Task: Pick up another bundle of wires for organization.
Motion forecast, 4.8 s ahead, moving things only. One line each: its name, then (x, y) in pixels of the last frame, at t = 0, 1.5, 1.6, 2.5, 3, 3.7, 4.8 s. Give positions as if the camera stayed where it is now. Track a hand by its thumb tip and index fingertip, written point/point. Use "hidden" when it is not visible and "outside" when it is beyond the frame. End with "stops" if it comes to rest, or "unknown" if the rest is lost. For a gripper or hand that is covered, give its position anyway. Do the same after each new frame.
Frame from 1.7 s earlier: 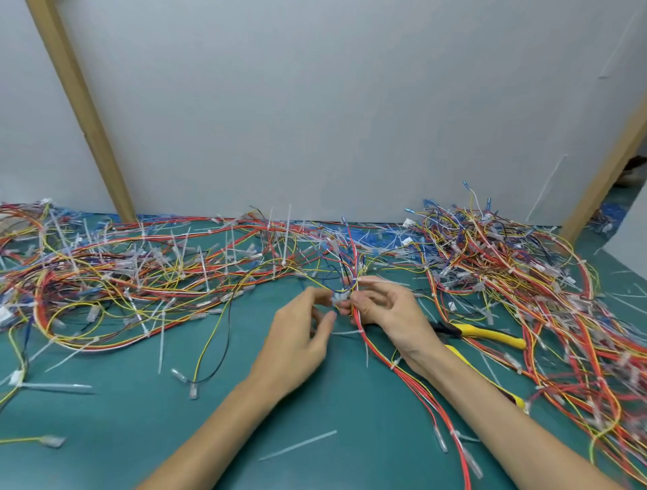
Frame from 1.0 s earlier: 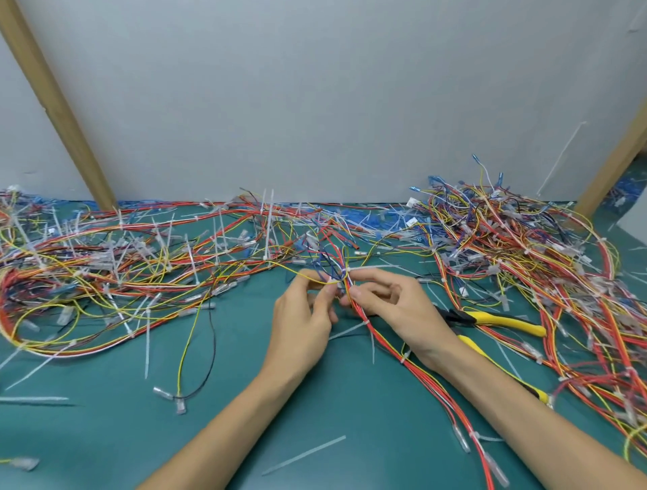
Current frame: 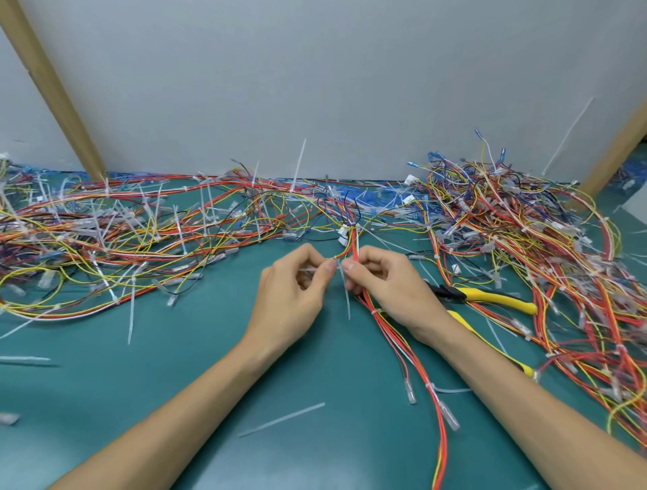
red and yellow wire bundle: (371, 306) (363, 291) (363, 293) (360, 306) (367, 314) (375, 320) (356, 301)
left hand: (332, 260)/(325, 279) (325, 261)/(328, 276) (326, 261)/(329, 277) (311, 251)/(314, 271) (314, 251)/(310, 252) (334, 270)/(329, 285) (326, 251)/(318, 262)
right hand: (343, 263)/(345, 278) (335, 281)/(337, 284) (329, 283)/(338, 290) (341, 268)/(338, 256) (342, 269)/(339, 280) (342, 267)/(343, 287) (348, 283)/(351, 283)

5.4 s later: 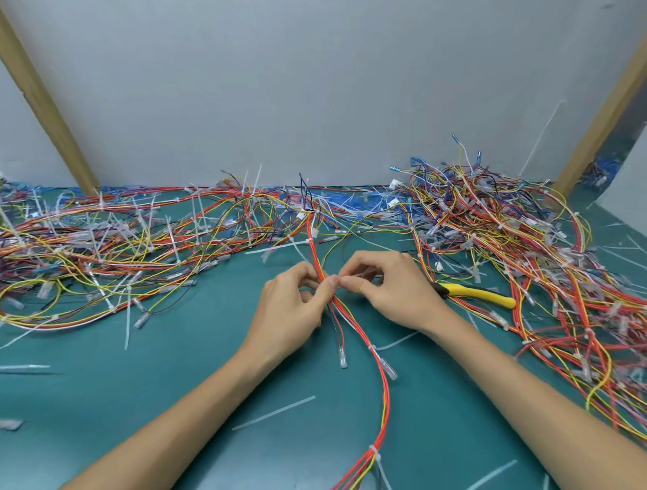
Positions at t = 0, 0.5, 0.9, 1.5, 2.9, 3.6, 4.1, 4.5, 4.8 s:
red and yellow wire bundle: (344, 311) (344, 322) (345, 321) (347, 319) (344, 283) (341, 287) (309, 248) (339, 243) (343, 240)
left hand: (335, 275)/(325, 292) (335, 288)/(323, 301) (334, 285)/(320, 298) (332, 280)/(321, 294) (360, 294)/(343, 294) (353, 305)/(336, 297) (313, 260)/(310, 242) (337, 266)/(318, 252) (355, 290)/(337, 316)
right hand: (340, 280)/(341, 284) (337, 288)/(351, 294) (337, 286)/(352, 290) (339, 282)/(354, 287) (363, 304)/(369, 308) (359, 308)/(377, 318) (332, 330)/(329, 328) (359, 311)/(364, 325) (360, 311)/(369, 327)

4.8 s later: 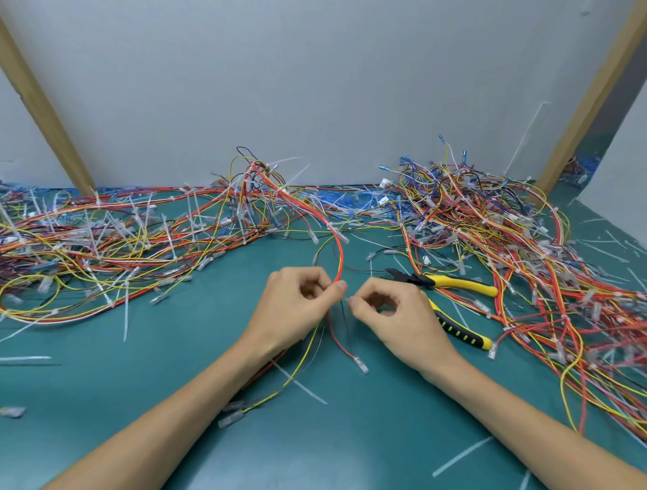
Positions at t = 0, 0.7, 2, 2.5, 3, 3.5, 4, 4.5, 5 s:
red and yellow wire bundle: (334, 234) (341, 232) hidden (383, 281) (384, 277) (382, 282) (383, 290) (350, 292) (298, 329)
right hand: (350, 302)/(359, 316) (348, 308)/(379, 320) unknown

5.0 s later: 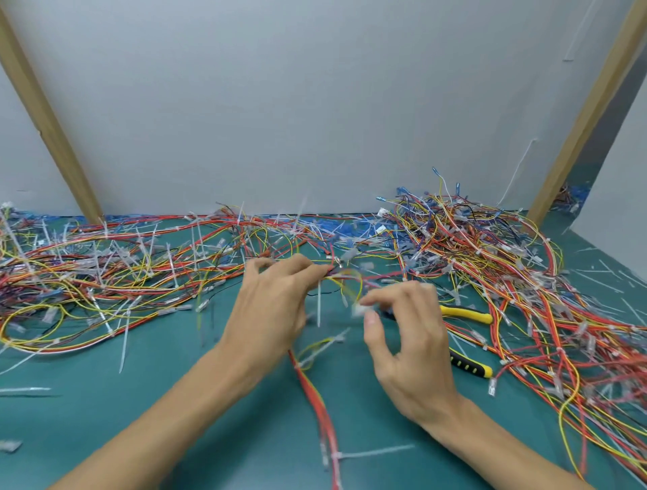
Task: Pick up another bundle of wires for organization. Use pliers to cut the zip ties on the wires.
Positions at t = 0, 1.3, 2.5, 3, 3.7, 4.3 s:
red and yellow wire bundle: (295, 362) (289, 389) (291, 414) (257, 393) (281, 408) (284, 413)
yellow and black pliers: (453, 325) (453, 325) (453, 325) (420, 322) (447, 301) (407, 336)
left hand: (302, 292)/(329, 276) (342, 307)/(341, 307) (357, 330)/(353, 320) (294, 298)/(298, 319) (331, 316)/(328, 330) (338, 318)/(331, 332)
right hand: (372, 309)/(367, 301) (350, 320)/(358, 321) (378, 297)/(380, 311) (416, 314)/(427, 301) (442, 301)/(451, 298) (401, 351)/(415, 320)

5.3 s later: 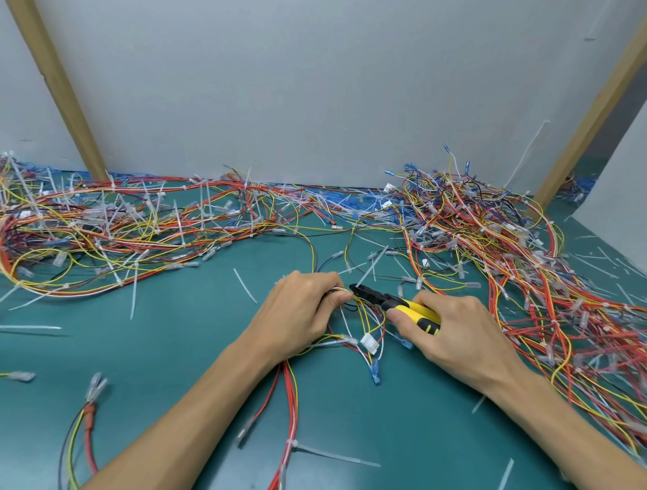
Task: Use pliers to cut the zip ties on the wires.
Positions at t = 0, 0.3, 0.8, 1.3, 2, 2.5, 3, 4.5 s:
red and yellow wire bundle: (286, 366) (286, 367) (289, 368) (301, 375) (331, 303) (313, 295) (307, 275) (329, 297)
yellow and black pliers: (404, 308) (405, 308) (427, 285) (428, 282) (470, 268) (490, 262) (511, 260) (449, 275)
left hand: (348, 287)/(339, 301) (348, 287)/(341, 301) (352, 283)/(351, 284) (379, 308)/(377, 280) (365, 311)/(332, 318) (281, 312)/(267, 322) (265, 258)/(249, 286) (357, 289)/(356, 277)
right hand: (396, 311)/(421, 328) (397, 312)/(421, 330) (403, 297)/(419, 301) (391, 304)/(414, 310) (434, 276)/(465, 290) (453, 270)/(471, 285) (461, 263)/(478, 272) (421, 284)/(441, 299)

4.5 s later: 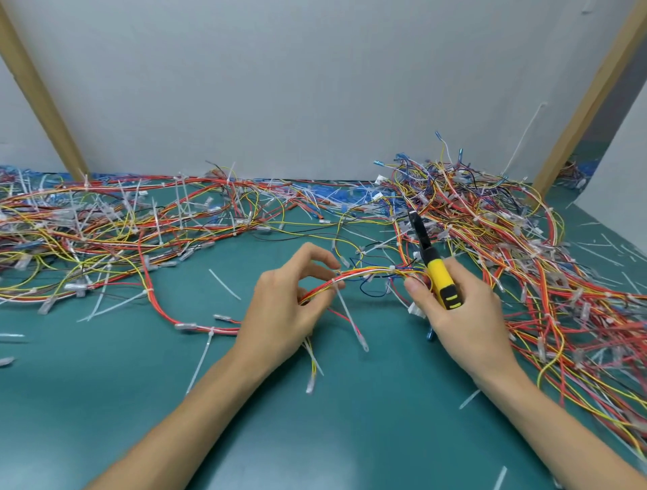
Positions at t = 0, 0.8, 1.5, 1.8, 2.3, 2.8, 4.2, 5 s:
red and yellow wire bundle: (308, 295) (310, 301) (298, 298) (287, 306) (277, 311) stops
yellow and black pliers: (436, 268) (428, 272) (423, 275) (419, 271) (392, 297) (391, 298) (388, 309) (394, 309)
left hand: (338, 286)/(336, 273) (348, 290)/(331, 303) (328, 289)/(329, 296) (325, 282)/(322, 288) (326, 285)/(324, 293) (320, 287)/(318, 298) (318, 290)/(319, 311) (320, 288)/(317, 308)
right hand: (407, 278)/(428, 294) (403, 280)/(422, 292) (405, 282)/(429, 287) (420, 290)/(438, 253) (392, 314)/(405, 276) (402, 313)/(405, 275) (397, 332)/(418, 315) (393, 325)/(423, 323)

